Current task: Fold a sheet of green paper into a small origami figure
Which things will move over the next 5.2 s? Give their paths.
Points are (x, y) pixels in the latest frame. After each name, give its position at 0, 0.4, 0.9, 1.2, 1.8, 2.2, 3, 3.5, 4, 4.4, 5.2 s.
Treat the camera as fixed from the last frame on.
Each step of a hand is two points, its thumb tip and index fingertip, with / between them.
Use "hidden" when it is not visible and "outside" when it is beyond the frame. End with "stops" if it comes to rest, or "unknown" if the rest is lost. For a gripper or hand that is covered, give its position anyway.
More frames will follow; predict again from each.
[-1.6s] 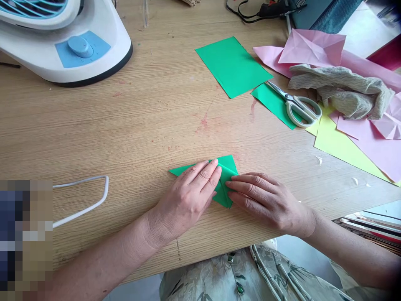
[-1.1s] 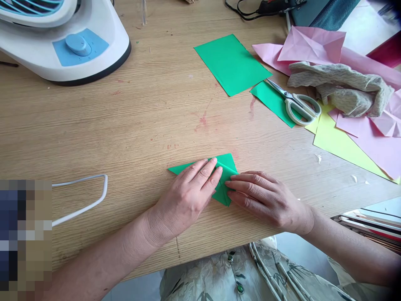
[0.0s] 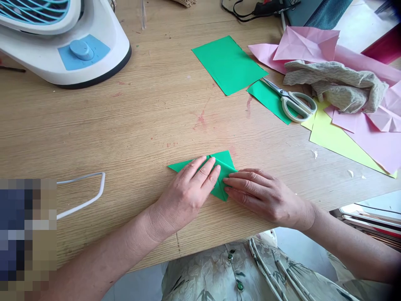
left hand: (207, 186)/(219, 169) (207, 186)/(218, 171) (208, 186)/(218, 166) (205, 185)/(221, 167) (206, 186)/(218, 168) (203, 182)/(212, 169) (202, 182)/(212, 169) (196, 170)/(209, 161) (198, 162)/(208, 162) stops
right hand: (239, 201)/(227, 194) (240, 201)/(227, 195) (241, 203)/(227, 196) (243, 205)/(228, 198) (242, 193)/(229, 188) (239, 180)/(233, 169) (239, 160)/(239, 158) (240, 158)/(240, 147) (243, 155)/(243, 137) (243, 158)/(241, 155) (234, 193)/(223, 191)

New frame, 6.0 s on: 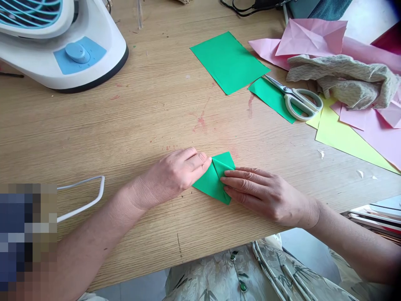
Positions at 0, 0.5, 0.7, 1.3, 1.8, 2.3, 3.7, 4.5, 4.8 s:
left hand: (200, 167)/(210, 161) (199, 166)/(209, 160) (199, 167)/(209, 161) (198, 166)/(209, 161) (200, 166)/(209, 161) (199, 166)/(209, 160) (204, 170)/(211, 167) (217, 182)/(214, 161) (216, 183)/(213, 160)
right hand: (241, 200)/(226, 194) (239, 198)/(226, 191) (238, 194)/(225, 191) (230, 182)/(217, 170) (230, 183)/(217, 171) (233, 187)/(217, 171) (234, 204)/(220, 185) (234, 176)/(215, 166) (246, 188)/(226, 171)

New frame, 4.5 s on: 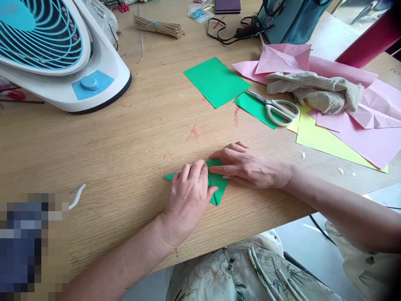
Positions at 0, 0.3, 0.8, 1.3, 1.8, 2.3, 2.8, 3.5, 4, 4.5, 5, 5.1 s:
folded green origami paper: (209, 179) (209, 180) (209, 179) (204, 178) (205, 179) (199, 179) (198, 174) (201, 182) (202, 181) stops
left hand: (211, 186)/(207, 166) (210, 187)/(206, 166) (212, 187)/(206, 166) (187, 176)/(177, 168) (189, 171)/(175, 150) (191, 174)/(178, 147) (198, 165)/(188, 133) (187, 166)/(182, 169) (187, 166)/(182, 168) (190, 170)/(191, 165) (195, 172)/(204, 170) (194, 164)/(198, 166)
right hand: (224, 179)/(207, 171) (235, 189)/(217, 174) (245, 184)/(228, 177) (222, 182)/(209, 174) (217, 175)/(206, 170) (216, 176)/(208, 172) (217, 178)/(205, 176) (216, 178)/(206, 174) (217, 173)/(214, 173) (217, 174)/(214, 174) stops

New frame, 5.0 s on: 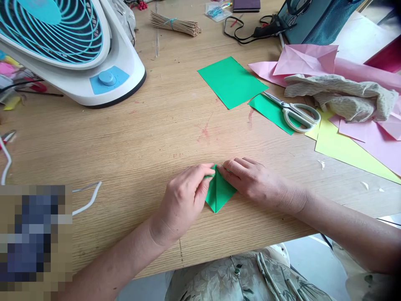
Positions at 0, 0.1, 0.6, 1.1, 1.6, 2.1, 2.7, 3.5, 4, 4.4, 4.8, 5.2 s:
left hand: (206, 174)/(216, 173) (206, 166)/(210, 168) (209, 173)/(208, 151) (204, 179)/(216, 172) (209, 190)/(220, 183) (205, 195)/(218, 193) (206, 199)/(215, 194) (207, 214)/(220, 203) stops
right hand: (228, 180)/(225, 178) (229, 180)/(225, 178) (228, 180)/(227, 179) (228, 179)/(227, 178) (229, 179)/(224, 176) (231, 179)/(223, 175) (231, 180)/(225, 176) (231, 178)/(222, 171) (230, 178)/(222, 170) (231, 177)/(217, 167) (232, 175)/(217, 167) (231, 177)/(220, 169)

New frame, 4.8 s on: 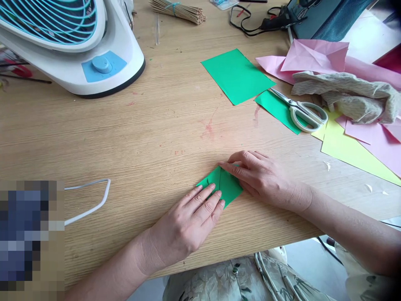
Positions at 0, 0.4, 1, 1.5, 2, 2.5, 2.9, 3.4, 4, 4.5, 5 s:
left hand: (211, 217)/(223, 204) (211, 218)/(224, 204) (208, 214)/(221, 202) (204, 212)/(220, 196) (205, 211)/(219, 195) (209, 209)/(220, 191) (207, 209)/(218, 191) (211, 212)/(224, 189) stops

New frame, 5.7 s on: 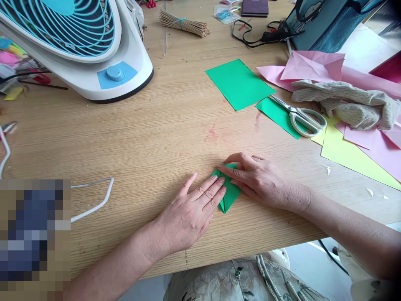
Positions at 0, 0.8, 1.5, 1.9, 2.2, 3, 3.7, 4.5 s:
left hand: (212, 214)/(226, 191) (215, 219)/(229, 193) (219, 223)/(231, 197) (214, 223)/(226, 199) (212, 223)/(225, 200) (211, 196)/(221, 174) (219, 208)/(220, 177) (222, 222)/(221, 184)
right hand: (233, 181)/(217, 168) (232, 182)/(219, 169) (230, 178)/(219, 170) (229, 179)/(218, 169) (226, 176)/(217, 169) (224, 177)/(218, 173) (230, 182)/(214, 170) (221, 192)/(218, 173)

